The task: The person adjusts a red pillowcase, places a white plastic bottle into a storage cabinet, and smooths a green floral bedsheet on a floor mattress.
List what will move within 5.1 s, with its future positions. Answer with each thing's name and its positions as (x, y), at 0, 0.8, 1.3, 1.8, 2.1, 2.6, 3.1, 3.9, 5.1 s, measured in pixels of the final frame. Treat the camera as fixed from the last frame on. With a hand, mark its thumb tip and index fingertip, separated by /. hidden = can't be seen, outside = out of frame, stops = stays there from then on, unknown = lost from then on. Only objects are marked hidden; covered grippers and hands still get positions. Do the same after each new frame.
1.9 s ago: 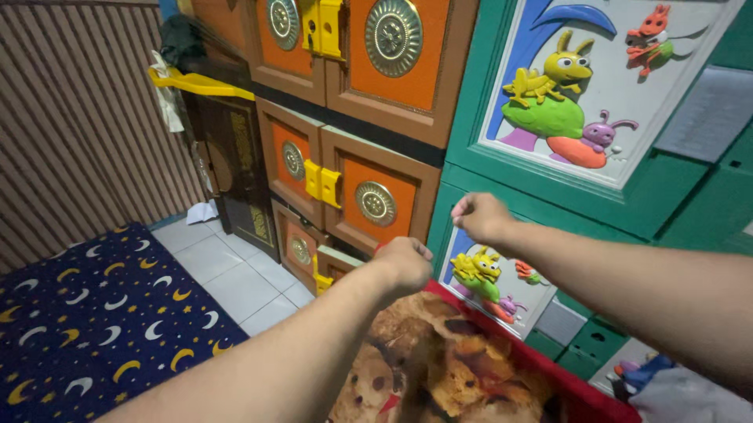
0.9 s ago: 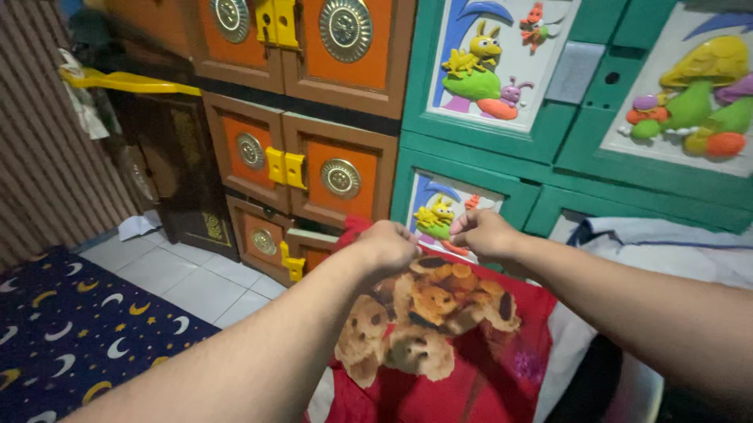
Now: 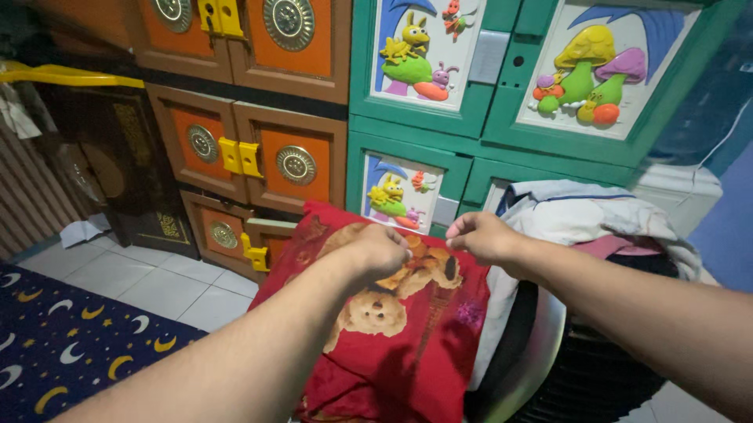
white plastic bottle with blue label: hidden hidden hidden outside outside outside outside outside (401, 376)
left hand: (408, 256)/(406, 258) (441, 280)/(432, 275) (427, 326)/(414, 316) (424, 396)/(414, 395) (424, 421)/(414, 420) outside outside outside (376, 334)/(364, 335)
right hand: (449, 244)/(451, 240) (482, 265)/(481, 261) (473, 310)/(469, 302) (457, 376)/(453, 367) (462, 400)/(458, 391) (460, 418)/(459, 408) outside outside (384, 376)/(370, 358)

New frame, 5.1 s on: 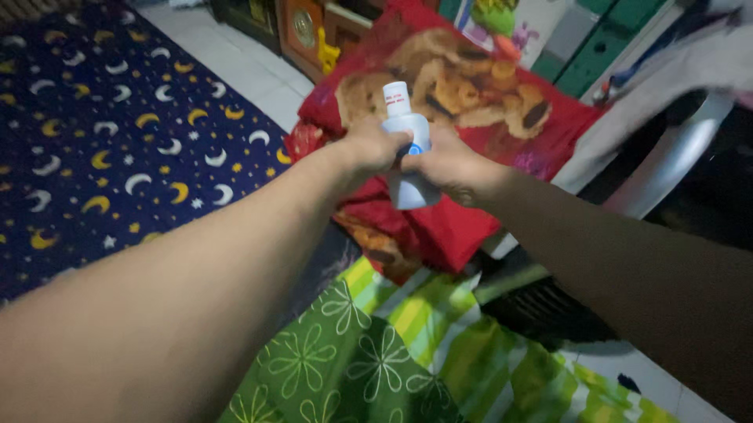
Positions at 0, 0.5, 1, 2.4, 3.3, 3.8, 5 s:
white plastic bottle with blue label: (408, 153) outside hidden hidden hidden hidden hidden
left hand: (408, 136)/(396, 139) outside/(435, 17) outside unknown
right hand: (396, 169)/(390, 150) (433, 26)/outside outside unknown

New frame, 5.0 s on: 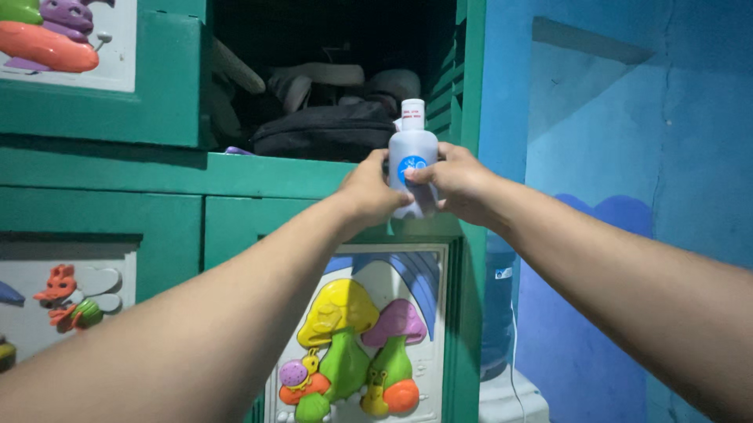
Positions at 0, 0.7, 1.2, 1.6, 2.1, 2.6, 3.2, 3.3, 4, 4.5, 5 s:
white plastic bottle with blue label: (413, 165) (435, 107) (437, 119) (428, 133) (428, 133) (428, 133) (428, 133) (428, 133) hidden hidden hidden
left hand: (413, 198)/(393, 154) (439, 180)/(413, 112) (440, 186)/(422, 169) (425, 193)/(424, 177) (434, 186)/(424, 173) (469, 208)/(459, 178) (614, 279)/(602, 257) (639, 288)/(630, 266) unknown
right hand: (404, 172)/(407, 155) (419, 124)/(440, 108) (416, 162)/(439, 145) (422, 158)/(446, 130) (444, 157)/(444, 155) (475, 178)/(473, 172) (612, 261)/(606, 253) (634, 271)/(628, 264) unknown

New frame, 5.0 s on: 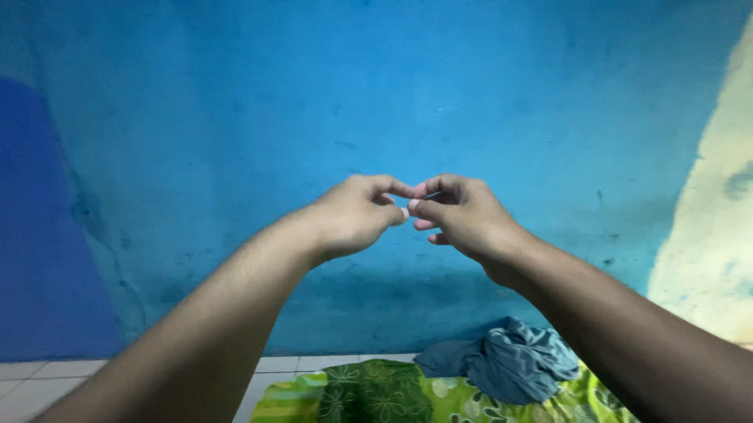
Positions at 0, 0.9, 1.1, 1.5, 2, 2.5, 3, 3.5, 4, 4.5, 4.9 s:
small thin white stick: (426, 197) (580, 238) (599, 248) (631, 249) (630, 221) (610, 214) (606, 203) (602, 195) (595, 196) (589, 197) (554, 193)
left hand: (402, 212)/(412, 194) (563, 248)/(561, 235) (578, 258)/(581, 243) (609, 256)/(614, 247) (608, 225)/(616, 220) (591, 219)/(597, 215) (581, 213)/(578, 210) (593, 201)/(584, 198) (605, 203)/(596, 198) (582, 204)/(579, 201) (552, 197)/(542, 196)
right hand: (414, 204)/(414, 202) (565, 244)/(560, 242) (583, 253)/(580, 251) (618, 254)/(614, 252) (620, 225)/(617, 225) (601, 217)/(599, 218) (587, 210)/(582, 212) (597, 197)/(591, 199) (606, 199)/(604, 201) (585, 201)/(583, 202) (553, 195)/(547, 197)

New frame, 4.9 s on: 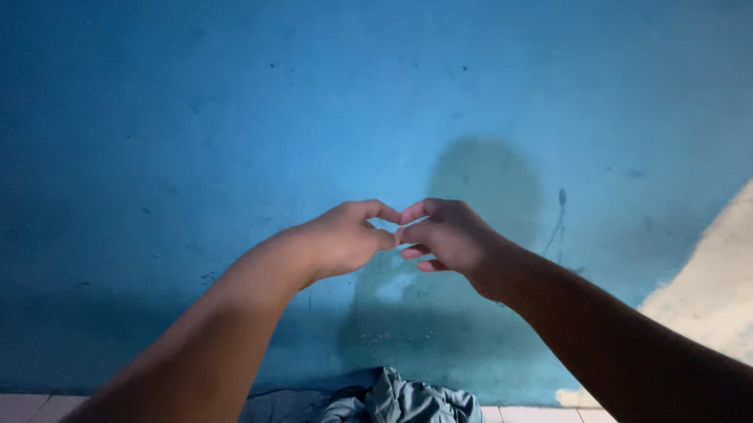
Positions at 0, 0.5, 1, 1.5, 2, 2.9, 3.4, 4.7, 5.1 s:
blue-gray cloth: (382, 402) (382, 402) (382, 402) (382, 402) (382, 402) (382, 402) outside (247, 354) (125, 346)
small thin white stick: (413, 223) (357, 215) (328, 211) (334, 235) hidden hidden hidden hidden hidden
left hand: (397, 239)/(392, 224) (345, 227)/(340, 217) (322, 211)/(314, 224) (327, 238)/(309, 250) (312, 319)/(282, 322) outside outside (105, 360)/(104, 362) outside
right hand: (404, 232)/(400, 228) (345, 224)/(347, 220) (321, 219)/(315, 223) (338, 243)/(325, 247) (332, 303)/(324, 299) outside/(320, 392) outside (178, 290)/(154, 303) outside

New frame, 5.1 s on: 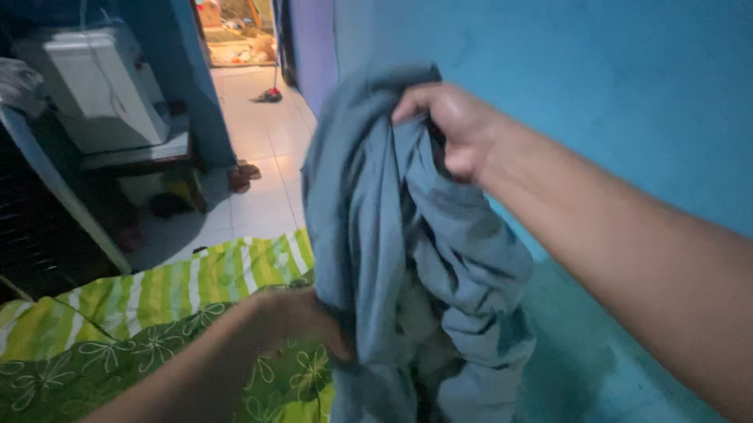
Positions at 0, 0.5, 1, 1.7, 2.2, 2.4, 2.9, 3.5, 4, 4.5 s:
blue-gray cloth: (412, 258) (323, 235) (256, 259) (169, 252) (80, 276) (44, 278) outside outside outside outside
left hand: (340, 351)/(342, 289) (256, 206)/(246, 197) (155, 151)/(156, 153) outside outside outside outside outside outside outside
right hand: (398, 115)/(371, 117) (348, 104)/(354, 93) (192, 151)/(218, 149) (45, 154)/(86, 105) outside outside outside outside outside outside

